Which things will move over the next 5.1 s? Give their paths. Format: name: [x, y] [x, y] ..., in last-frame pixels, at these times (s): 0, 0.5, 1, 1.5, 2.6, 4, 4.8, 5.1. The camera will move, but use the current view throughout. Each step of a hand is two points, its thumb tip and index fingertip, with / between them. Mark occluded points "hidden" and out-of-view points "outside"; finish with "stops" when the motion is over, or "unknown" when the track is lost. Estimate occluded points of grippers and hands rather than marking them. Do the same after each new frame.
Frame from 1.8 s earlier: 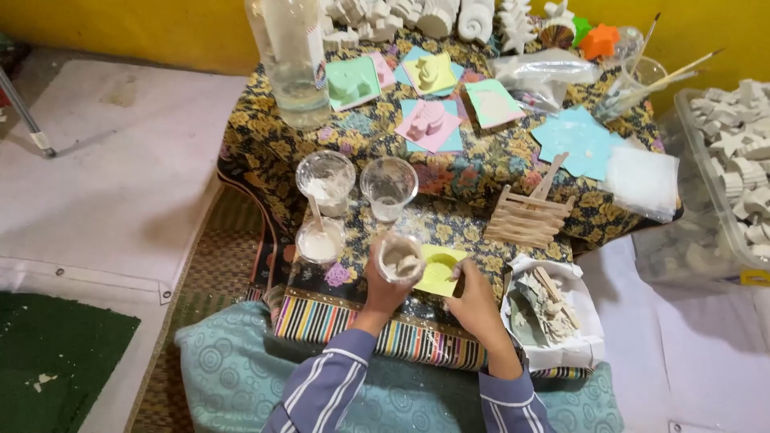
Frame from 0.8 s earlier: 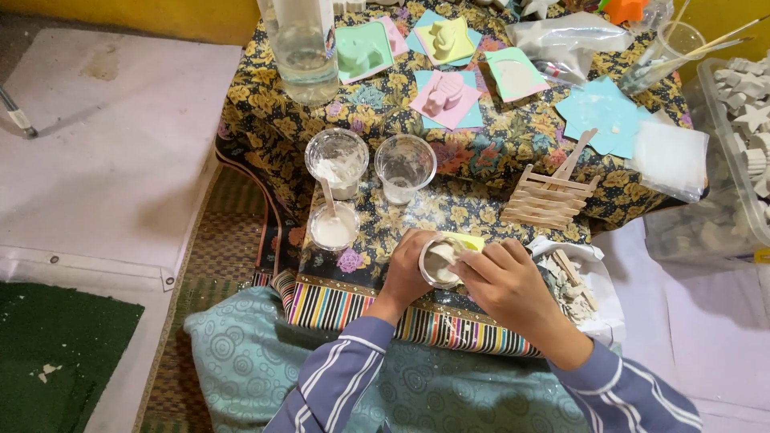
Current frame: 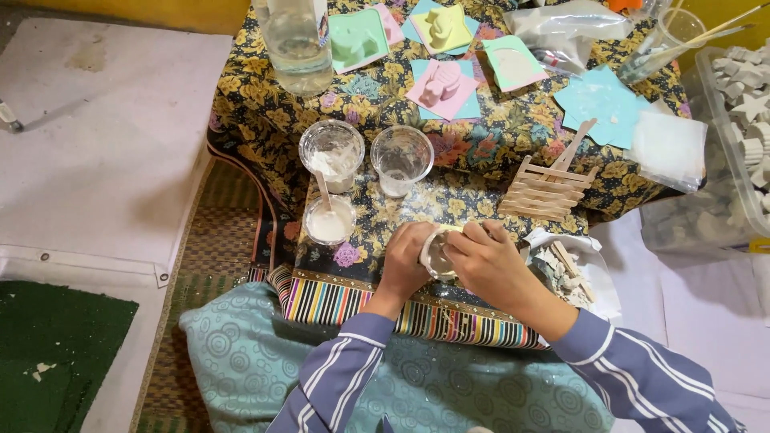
small clear plastic cup of plaster mix: [438, 254] [427, 243] [431, 254] [440, 246] [403, 218] [411, 224] [428, 238] [426, 250]
plaster-coated spoon: [451, 243] [453, 239] [434, 250] [448, 247] [491, 229] [471, 244] [448, 235] [452, 240]
left hand: [448, 242]/[441, 227] [439, 235]/[420, 215] [452, 247]/[432, 226] [442, 234]/[432, 220] [424, 225]/[394, 200] [434, 222]/[405, 203] [442, 229]/[426, 216] [448, 239]/[435, 224]
right hand: [449, 247]/[450, 248] [465, 236]/[469, 255] [444, 244]/[445, 252] [450, 251]/[457, 254] [515, 223]/[509, 232] [475, 246]/[483, 247] [452, 232]/[454, 238] [436, 245]/[438, 251]

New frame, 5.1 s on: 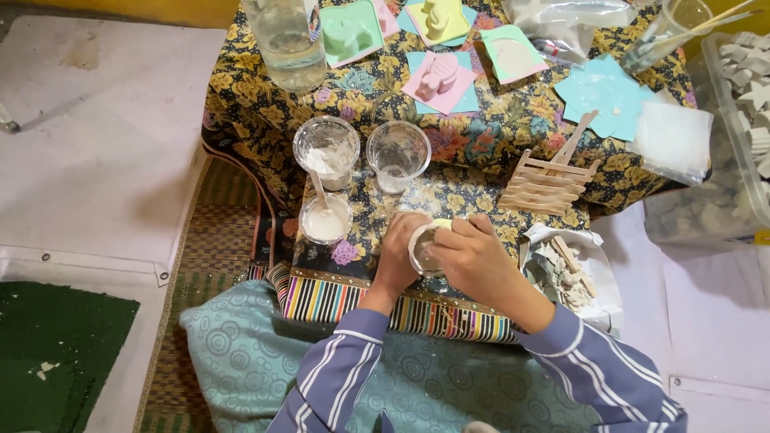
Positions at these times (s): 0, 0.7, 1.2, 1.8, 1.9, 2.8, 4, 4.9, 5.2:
small clear plastic cup of plaster mix: [425, 249] [440, 241] [442, 238] [407, 217] [406, 216] [411, 221] [439, 237] [428, 226] [415, 216]
plaster-coated spoon: [450, 239] [457, 248] [467, 240] [467, 237] [466, 235] [471, 237] [450, 251] [480, 233] [475, 233]
left hand: [447, 237]/[433, 223] [442, 234]/[436, 219] [441, 236]/[435, 216] [431, 225]/[397, 202] [430, 226]/[397, 202] [433, 225]/[401, 203] [437, 226]/[430, 211] [431, 230]/[421, 201] [430, 230]/[396, 206]
right hand: [434, 245]/[436, 250] [460, 252]/[455, 256] [484, 237]/[475, 237] [473, 237]/[475, 239] [471, 236]/[475, 238] [478, 234]/[481, 240] [446, 251]/[449, 255] [499, 230]/[489, 233] [490, 225]/[488, 232]

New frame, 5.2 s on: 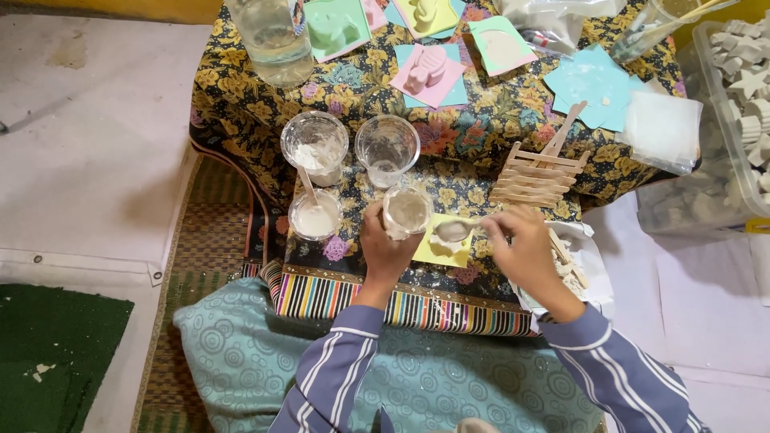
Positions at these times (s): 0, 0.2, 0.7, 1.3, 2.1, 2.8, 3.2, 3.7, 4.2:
small clear plastic cup of plaster mix: [407, 210] [404, 209] [398, 211] [408, 217] [414, 248] [433, 241] [428, 230] [397, 208] [404, 208]
plaster-coated spoon: [467, 226] [455, 230] [457, 228] [458, 231] [417, 249] [441, 250] [456, 238] [461, 242] [466, 232]
left hand: [422, 224]/[388, 201] [423, 225]/[385, 201] [426, 227]/[383, 195] [421, 219]/[391, 200] [436, 243]/[414, 219] [429, 228]/[429, 214] [422, 223]/[421, 201] [419, 225]/[376, 202] [418, 226]/[384, 196]
right hand: [482, 218]/[480, 225] [456, 231]/[462, 232] [462, 228]/[466, 231] [462, 232]/[468, 234] [419, 246]/[427, 251] [442, 246]/[438, 252] [472, 231]/[461, 235] [467, 241]/[472, 245] [474, 231]/[478, 235]

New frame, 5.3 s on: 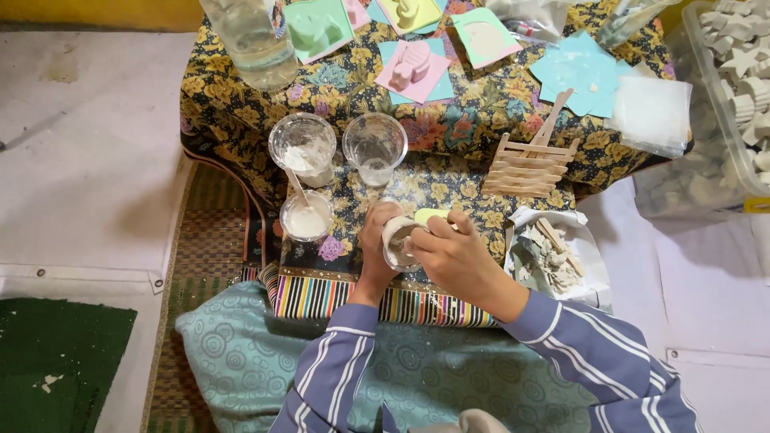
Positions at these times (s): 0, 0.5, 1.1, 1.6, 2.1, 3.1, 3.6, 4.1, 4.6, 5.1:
small clear plastic cup of plaster mix: [402, 243] [400, 249] [417, 251] [431, 242] [414, 217] [397, 211] [416, 235] [424, 235] [415, 218] [394, 208]
plaster-coated spoon: [409, 245] [404, 248] [428, 244] [445, 241] [462, 225] [463, 230] [425, 236] [437, 248] [449, 237] [457, 234]
left hand: [425, 231]/[402, 213] [426, 237]/[406, 219] [435, 240]/[425, 222] [428, 235]/[429, 211] [412, 221]/[400, 192] [414, 220]/[382, 199] [426, 228]/[417, 212] [426, 230]/[420, 207] [408, 220]/[404, 196] [406, 212]/[372, 190]
right hand: [412, 237]/[419, 247] [409, 242]/[413, 247] [430, 242]/[432, 245] [452, 236]/[450, 248] [476, 218]/[469, 216] [477, 234]/[479, 240] [428, 229]/[434, 238] [446, 248]/[447, 247] [469, 244]/[456, 241] [472, 241]/[471, 244]

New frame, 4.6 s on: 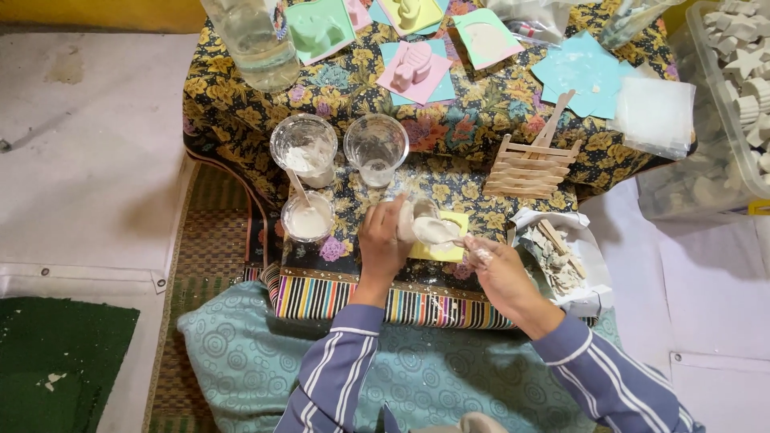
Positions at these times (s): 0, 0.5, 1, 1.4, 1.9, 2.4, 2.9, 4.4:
small clear plastic cup of plaster mix: [417, 218] [397, 208] [390, 218] [404, 223] [407, 216] [405, 235] [424, 244] [425, 231]
plaster-coated spoon: [451, 237] [460, 234] [467, 226] [433, 224] [422, 218] [409, 240] [430, 243] [459, 226]
left hand: [411, 220]/[407, 196] [409, 212]/[375, 190] [412, 220]/[375, 199] [419, 219]/[397, 211] [404, 212]/[394, 202] [423, 225]/[408, 211] [424, 228]/[420, 220] [439, 243]/[418, 210]
right hand: [472, 244]/[458, 241] [475, 241]/[474, 244] [488, 232]/[485, 237] [448, 225]/[448, 235] [428, 200]/[435, 222] [405, 243]/[412, 250] [435, 233]/[443, 245] [470, 217]/[472, 226]

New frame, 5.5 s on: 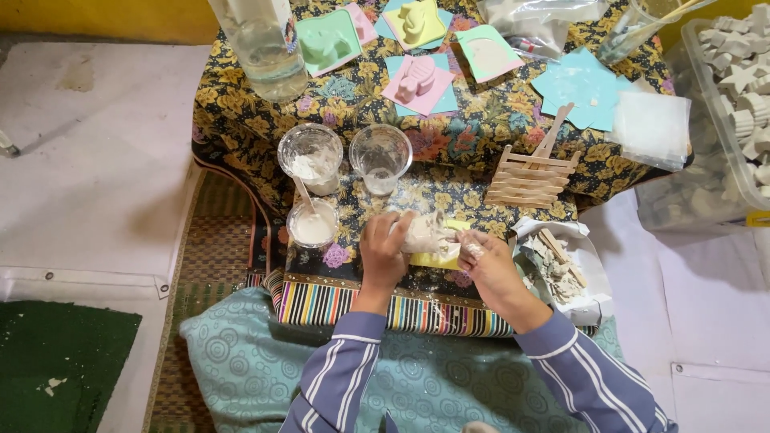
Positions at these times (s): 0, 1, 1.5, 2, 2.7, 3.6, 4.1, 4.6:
small clear plastic cup of plaster mix: [422, 233] [374, 219] stops
plaster-coated spoon: [449, 242] [462, 243] [466, 244] [466, 239] [466, 236] [458, 247] stops
left hand: [412, 228]/[413, 214] [398, 243]/[355, 219] [410, 265]/[402, 246] [406, 269]/[410, 253] [406, 272]/[411, 252] [410, 267]/[411, 251] stops
right hand: [460, 233]/[450, 240] [475, 246]/[476, 250] [482, 251]/[482, 255] [481, 247]/[482, 248] [484, 242]/[485, 244] [466, 255]/[469, 260] [466, 254]/[470, 258] [471, 259]/[473, 260]

